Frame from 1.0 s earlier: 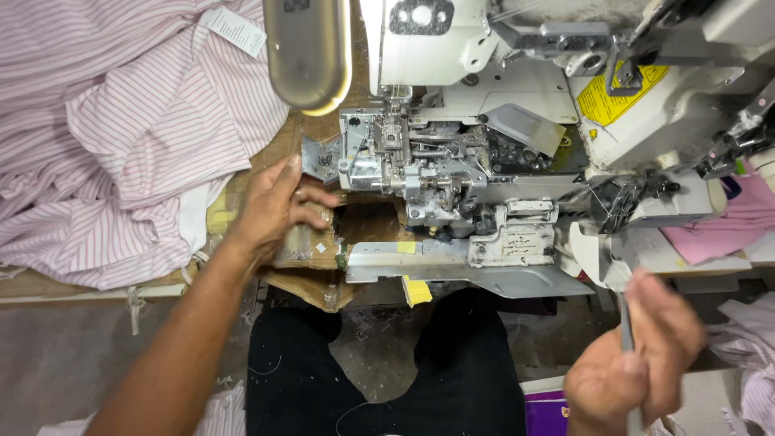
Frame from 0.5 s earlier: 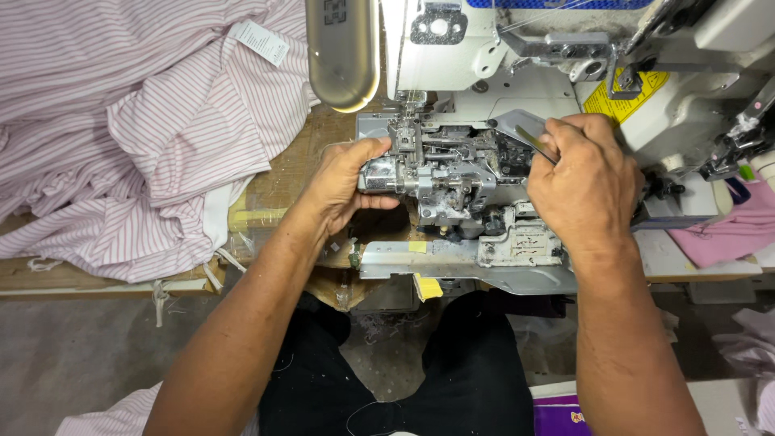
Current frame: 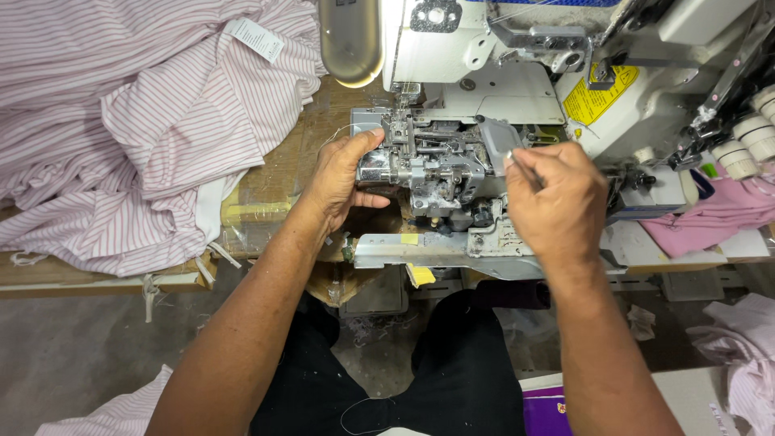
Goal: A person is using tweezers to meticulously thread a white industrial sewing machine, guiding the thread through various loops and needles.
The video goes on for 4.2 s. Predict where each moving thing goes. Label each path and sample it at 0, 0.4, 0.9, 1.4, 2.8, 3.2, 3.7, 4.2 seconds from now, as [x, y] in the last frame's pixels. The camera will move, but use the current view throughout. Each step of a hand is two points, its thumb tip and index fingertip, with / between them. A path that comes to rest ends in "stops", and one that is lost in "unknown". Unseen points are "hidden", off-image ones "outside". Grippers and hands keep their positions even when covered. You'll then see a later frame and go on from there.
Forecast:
metal tweezers: [524, 170] [500, 183] [478, 126] [585, 295] [547, 168] [516, 198] [535, 341] [616, 274]
large metal machine cover with yellow tape: [448, 254] [448, 254] [448, 254] [451, 254] [477, 147] [470, 156] [479, 158] [479, 158]
gray swivel cover plate: [500, 143] [475, 153] [444, 133] [443, 129] hidden hidden hidden hidden
small white hinged machine guard: [587, 225] [587, 225] [587, 225] [587, 225] [587, 225] [587, 225] [587, 225] [644, 207]
left hand: [382, 130]/[380, 149] [358, 123]/[368, 147] [358, 273]/[343, 245] [405, 271]/[377, 254] [393, 126]/[385, 131] [395, 125]/[387, 135] [416, 156]/[415, 134] [417, 157]/[416, 134]
right hand: [517, 161]/[515, 156] [478, 184]/[479, 172] [441, 153]/[468, 125] [532, 247]/[537, 239] [561, 239]/[556, 127] [541, 258]/[515, 148] [510, 319]/[523, 296] [595, 226]/[604, 234]

